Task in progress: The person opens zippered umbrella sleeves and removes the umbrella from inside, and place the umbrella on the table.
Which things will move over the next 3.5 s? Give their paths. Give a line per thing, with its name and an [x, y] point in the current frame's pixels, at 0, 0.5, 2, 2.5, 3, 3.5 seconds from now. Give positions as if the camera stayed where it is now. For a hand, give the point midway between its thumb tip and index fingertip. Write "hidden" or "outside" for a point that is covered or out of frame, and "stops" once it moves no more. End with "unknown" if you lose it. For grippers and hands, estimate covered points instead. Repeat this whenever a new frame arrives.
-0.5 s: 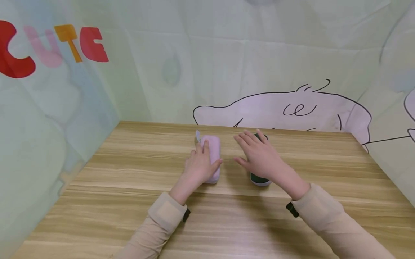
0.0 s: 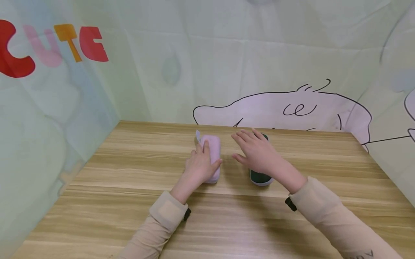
right hand: [224, 145] [218, 141] [205, 137] [202, 137] [200, 137] [200, 135]

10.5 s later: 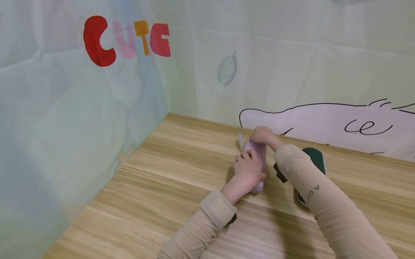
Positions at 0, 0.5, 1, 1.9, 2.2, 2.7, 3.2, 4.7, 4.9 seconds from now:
right hand: [246, 138] [247, 139] [248, 139] [253, 141] [253, 141] [254, 142] [255, 142] [260, 145] [262, 147]

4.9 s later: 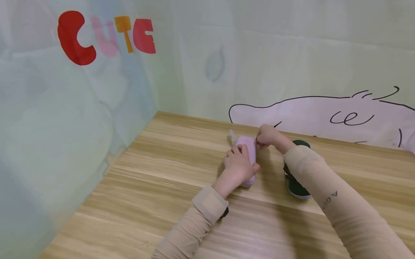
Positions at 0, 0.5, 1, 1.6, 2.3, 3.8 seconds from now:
left hand: [241, 155] [236, 148] [243, 148] stops
right hand: [252, 143] [252, 145] [251, 146] [253, 147] [254, 148] [254, 151]

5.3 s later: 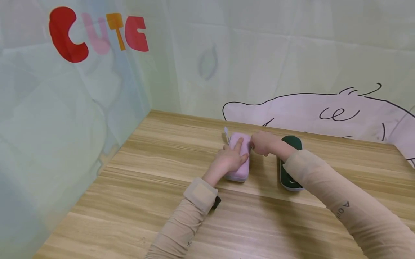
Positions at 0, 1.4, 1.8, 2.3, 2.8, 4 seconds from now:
right hand: [247, 149] [246, 153] [246, 154] [246, 155] [247, 156] [248, 160]

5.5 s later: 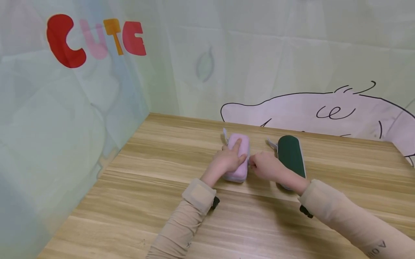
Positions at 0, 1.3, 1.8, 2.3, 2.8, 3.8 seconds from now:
right hand: [246, 166] [245, 171] [246, 171] [245, 173] [245, 175] [245, 178]

